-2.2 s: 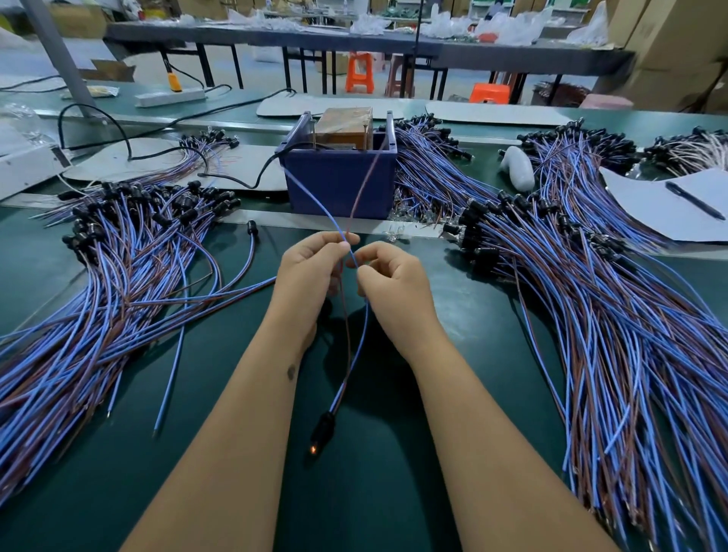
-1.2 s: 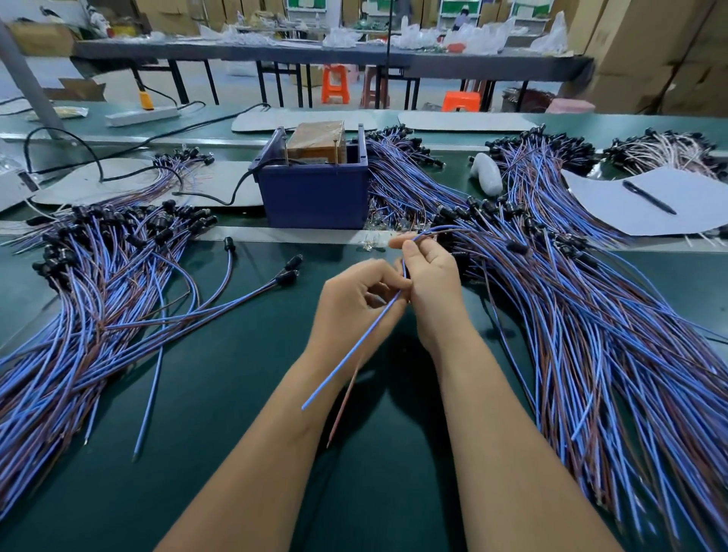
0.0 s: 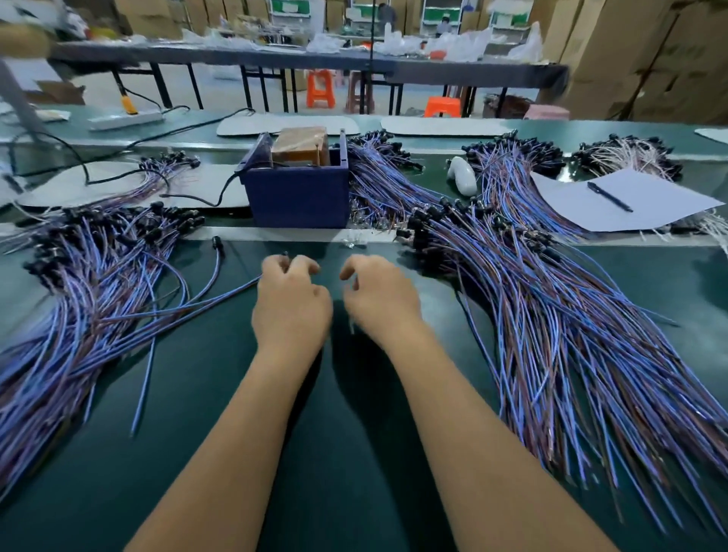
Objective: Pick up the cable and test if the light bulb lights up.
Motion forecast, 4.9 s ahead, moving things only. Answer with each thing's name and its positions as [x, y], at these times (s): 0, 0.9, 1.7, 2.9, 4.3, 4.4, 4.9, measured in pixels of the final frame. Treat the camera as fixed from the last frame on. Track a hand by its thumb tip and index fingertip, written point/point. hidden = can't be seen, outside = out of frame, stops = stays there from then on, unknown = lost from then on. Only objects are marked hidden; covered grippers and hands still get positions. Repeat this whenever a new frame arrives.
blue and brown bulb cable: [188, 310] [194, 309] [345, 281] [324, 274] [266, 291] stops
left hand: [310, 289]/[314, 270] [268, 283]/[276, 266] [338, 271]/[333, 314] [314, 255]/[324, 255] [255, 263]/[268, 246] stops
right hand: [353, 280]/[342, 272] [302, 297]/[298, 303] [341, 252]/[314, 263] [324, 260]/[306, 270] [365, 256]/[353, 254] stops

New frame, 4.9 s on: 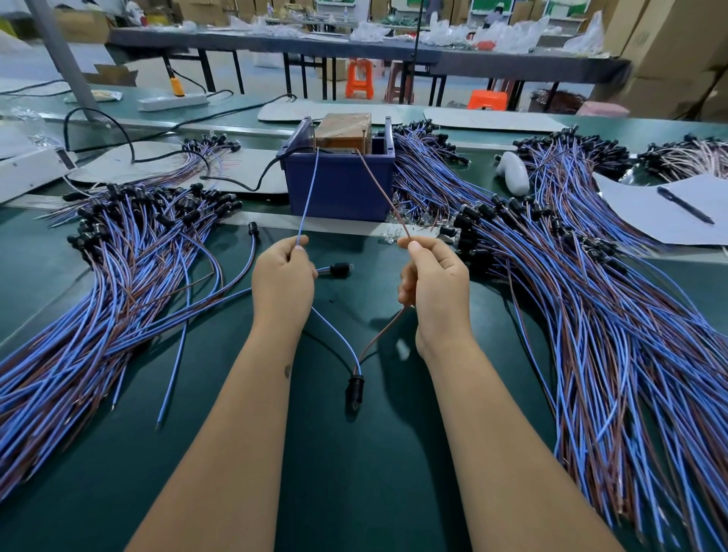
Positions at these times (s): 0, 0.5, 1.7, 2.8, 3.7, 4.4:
blue and brown bulb cable: [303, 285] [294, 282] [361, 268] [549, 343] hidden hidden
blue and brown bulb cable: [227, 299] [227, 299] [227, 299] [227, 299] [235, 296] [283, 252]
left hand: [291, 252]/[304, 236] [280, 252]/[294, 235] [334, 228]/[346, 237] [529, 341]/[562, 323] [293, 280]/[289, 251] [333, 234]/[363, 251]
right hand: [410, 248]/[398, 245] [413, 248]/[399, 243] [370, 256]/[357, 246] [533, 235]/[536, 264] [394, 277]/[390, 290] [384, 246]/[354, 259]

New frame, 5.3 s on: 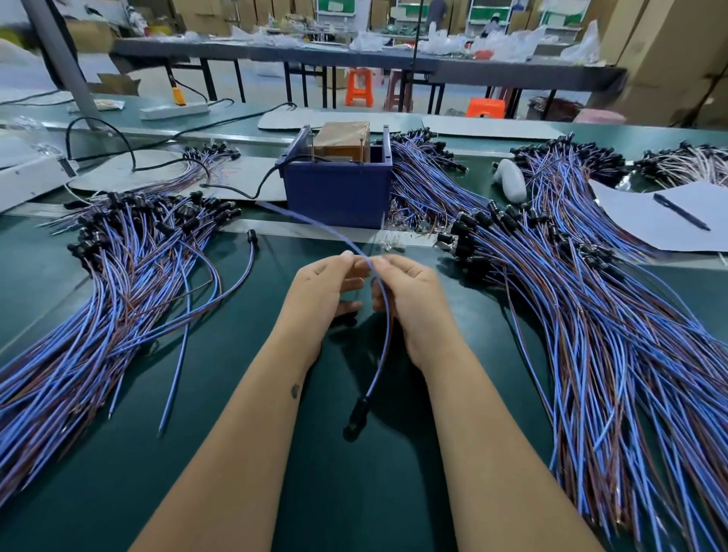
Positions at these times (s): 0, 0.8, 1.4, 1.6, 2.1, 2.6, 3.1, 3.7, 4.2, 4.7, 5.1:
blue and brown bulb cable: [373, 271] [351, 280] [320, 280] [315, 276] [299, 280] [284, 279] [280, 281] [315, 274] [324, 265] [386, 293] [398, 321]
left hand: [349, 257]/[373, 266] [351, 265]/[369, 267] [326, 256]/[346, 261] [318, 253]/[338, 256] [296, 254]/[317, 252] [284, 257]/[306, 249] [276, 257]/[298, 249] [319, 247]/[337, 244] [306, 239]/[302, 241] [385, 304]/[384, 304] [406, 327]/[417, 327]
right hand: [372, 261]/[356, 268] [356, 276]/[348, 278] [393, 257]/[383, 256] [399, 255]/[390, 251] [402, 256]/[395, 252] [397, 259]/[391, 256] [393, 260]/[386, 257] [346, 272]/[337, 270] [315, 298]/[319, 250] [412, 251]/[394, 264] [405, 265]/[390, 268]

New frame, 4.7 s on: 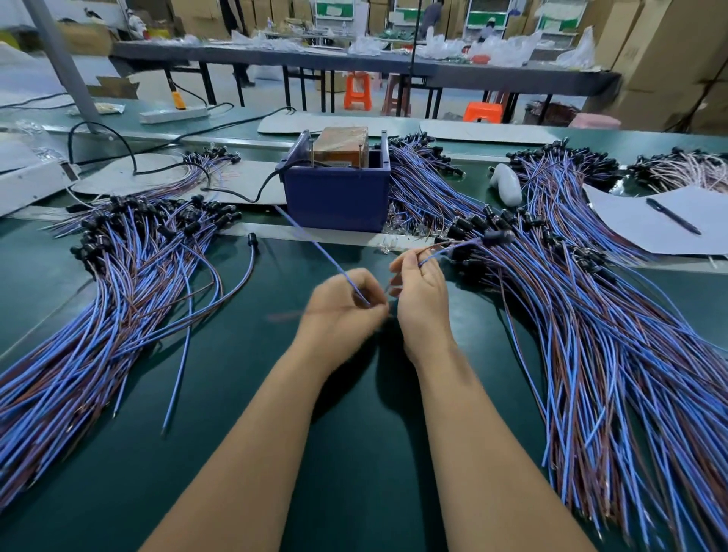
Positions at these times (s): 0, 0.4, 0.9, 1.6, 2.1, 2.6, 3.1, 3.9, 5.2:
blue and brown bulb cable: [384, 296] [393, 319] [557, 315] hidden hidden hidden hidden hidden hidden
blue and brown bulb cable: [208, 311] [208, 311] [208, 311] [208, 311] [221, 311] [288, 240] [395, 272] [340, 279] [292, 277]
left hand: [384, 306]/[383, 307] [404, 329]/[415, 329] [524, 367]/[588, 345] [306, 298]/[295, 273] [266, 288]/[257, 277] [311, 235]/[328, 272] [300, 245]/[327, 262] [334, 255]/[345, 258] [280, 251]/[296, 250]
right hand: [410, 255]/[393, 267] [403, 268]/[389, 271] [555, 246]/[548, 263] [364, 293]/[352, 297] [363, 289]/[354, 298] [387, 249]/[350, 270] [393, 254]/[375, 254] [369, 267]/[350, 277] [390, 269]/[371, 275]

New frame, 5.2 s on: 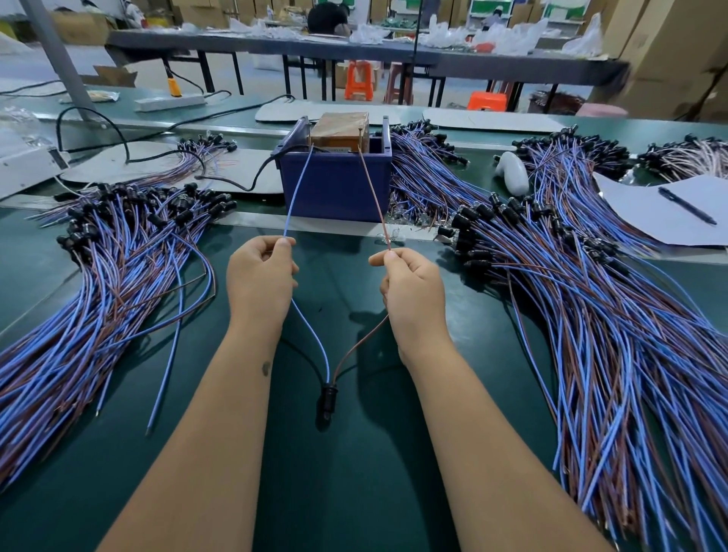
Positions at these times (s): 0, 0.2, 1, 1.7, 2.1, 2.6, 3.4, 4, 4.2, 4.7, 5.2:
blue and brown bulb cable: [287, 267] [288, 267] [344, 276] [300, 271] [290, 270] [274, 269] [339, 283] [370, 271] [421, 288] [613, 302] hidden
left hand: [275, 241]/[292, 240] [277, 242]/[293, 242] [345, 247]/[364, 260] [302, 243]/[326, 242] [289, 250]/[314, 246] [274, 250]/[297, 243] [350, 247]/[367, 253] [347, 261]/[350, 266] [415, 289]/[416, 292] [479, 361]/[514, 363] [295, 271]/[306, 268]
right hand: [390, 260]/[370, 266] [391, 259]/[370, 265] [364, 259]/[347, 270] [410, 248]/[389, 259] [418, 248]/[398, 256] [407, 249]/[387, 255] [349, 262]/[332, 280] [426, 248]/[400, 259] [456, 255]/[430, 268] [554, 225]/[558, 221] [360, 288]/[361, 272]

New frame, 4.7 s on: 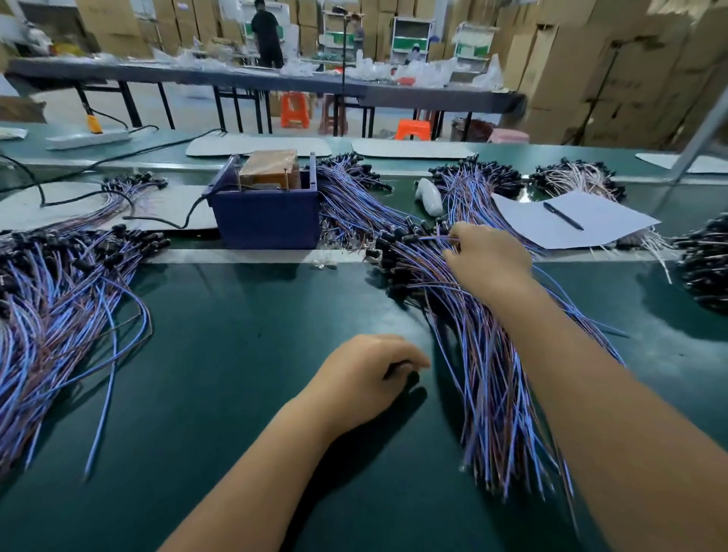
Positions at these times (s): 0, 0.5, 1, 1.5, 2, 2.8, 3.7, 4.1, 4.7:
blue and brown bulb cable: hidden hidden hidden hidden [174, 346] [222, 355] [269, 281] [246, 297] [236, 280]
left hand: [400, 363]/[428, 361] [231, 303]/[243, 298] [147, 321]/[124, 306] [143, 314]/[144, 325] [234, 300]/[247, 291] [226, 277]/[216, 275] [249, 284]/[271, 279] [213, 256]/[232, 237] [259, 276]/[281, 292]
right hand: [451, 242]/[456, 239] [295, 311]/[296, 297] [290, 309]/[288, 305] [288, 309]/[288, 307] [291, 309]/[289, 305] [318, 312]/[304, 306] [360, 286]/[353, 279] [274, 296]/[257, 259] [287, 302]/[259, 292]

